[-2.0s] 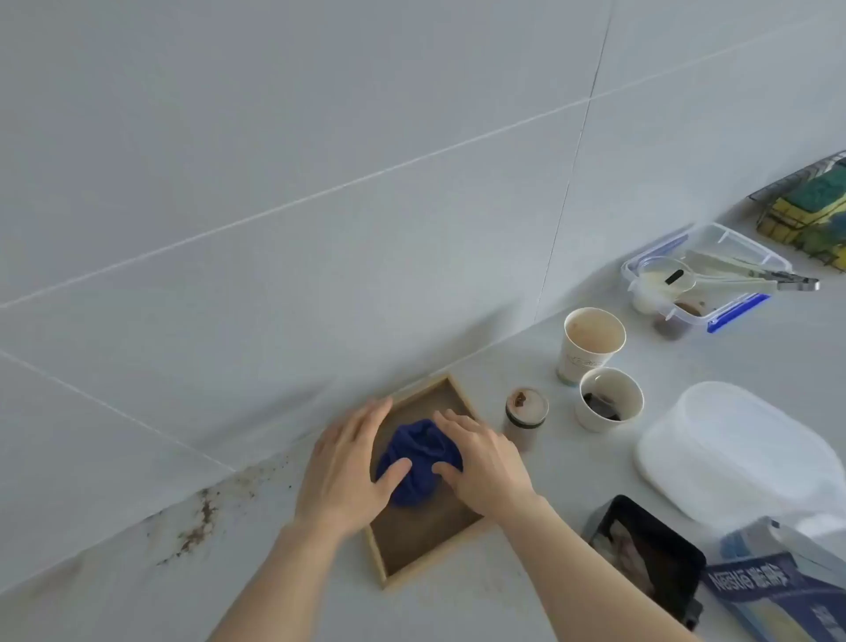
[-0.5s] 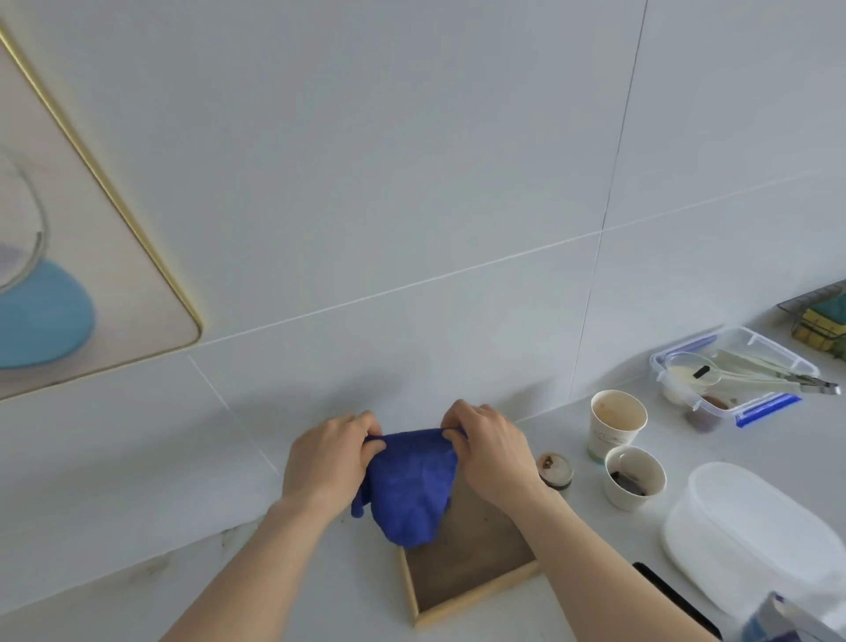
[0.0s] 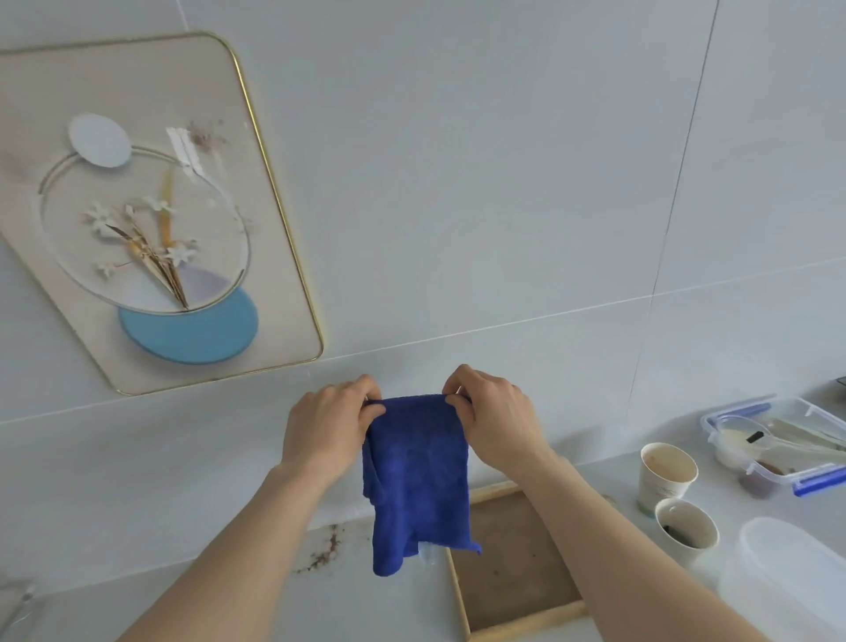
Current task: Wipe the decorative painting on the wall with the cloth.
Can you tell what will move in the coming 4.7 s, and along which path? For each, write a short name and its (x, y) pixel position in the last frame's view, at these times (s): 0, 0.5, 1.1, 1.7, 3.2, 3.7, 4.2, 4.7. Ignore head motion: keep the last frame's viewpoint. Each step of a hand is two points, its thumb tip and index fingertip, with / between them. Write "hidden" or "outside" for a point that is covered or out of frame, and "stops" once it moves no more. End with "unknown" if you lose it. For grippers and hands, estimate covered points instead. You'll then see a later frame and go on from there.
blue cloth: (418, 477) (288, 468) (103, 452) (173, 436) (239, 213) (268, 257) (215, 172) (160, 109)
left hand: (378, 395)/(373, 400) (248, 374)/(247, 375) (108, 323)/(109, 325) (165, 368)/(168, 367) (184, 243)/(148, 194) (176, 244)/(141, 194) (188, 249)/(142, 195) (204, 251)/(150, 199)
right hand: (459, 390)/(453, 393) (344, 359)/(332, 364) (223, 336)/(229, 361) (235, 329)/(189, 376) (235, 230)/(221, 206) (281, 285)/(250, 268) (225, 159)/(218, 123) (137, 119)/(154, 71)

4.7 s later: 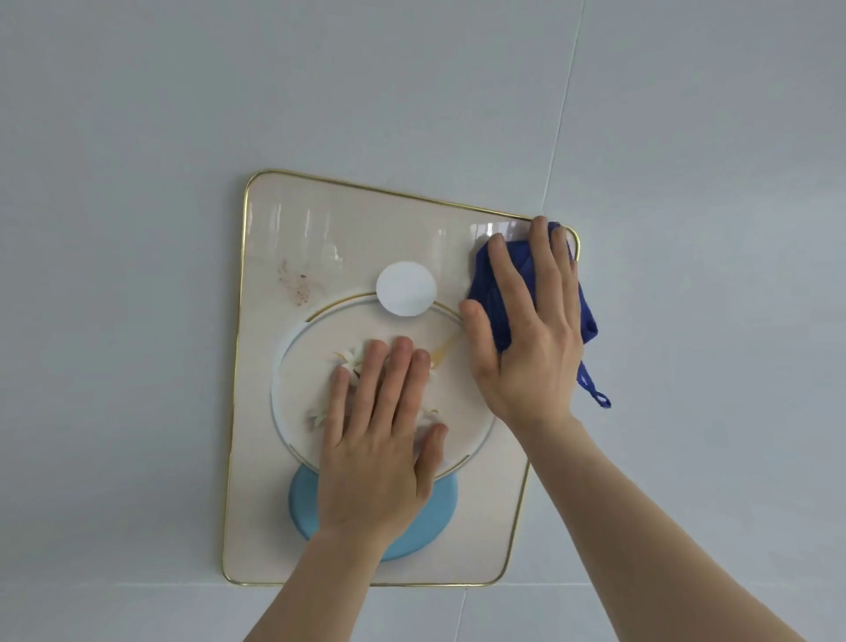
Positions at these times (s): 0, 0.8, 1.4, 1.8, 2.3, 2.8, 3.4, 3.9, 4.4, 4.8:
blue cloth: (529, 291) (533, 345) (549, 478) (540, 372) (313, 235) (315, 246) (312, 292) (345, 353) (370, 416) (410, 519)
left hand: (430, 421)/(408, 352) (428, 419)/(407, 350) (431, 420)/(412, 355) (312, 396)/(254, 312) (289, 400)/(233, 321) (268, 393)/(237, 325) (261, 389)/(230, 324) (262, 390)/(225, 325) (256, 391)/(224, 325) (239, 399)/(217, 326)
right hand: (479, 287)/(501, 243) (496, 351)/(494, 319) (566, 523)/(536, 489) (530, 343)/(539, 293) (306, 244)/(291, 204) (277, 259)/(273, 221) (273, 312)/(258, 279) (317, 377)/(287, 352) (361, 430)/(319, 422) (396, 568)/(350, 555)

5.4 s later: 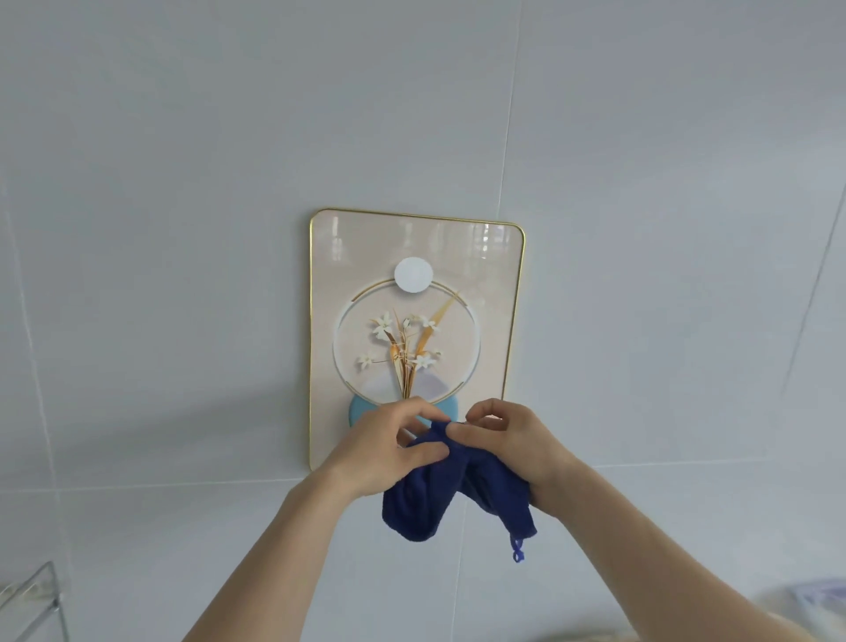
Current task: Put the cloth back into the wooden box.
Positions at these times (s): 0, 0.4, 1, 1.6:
blue cloth: (456, 479) (505, 491) (596, 567) outside
left hand: (446, 445)/(451, 420) (479, 440)/(475, 432) (567, 538)/(561, 529) outside
right hand: (448, 430)/(465, 428) (555, 483)/(547, 481) (650, 542)/(625, 540) outside

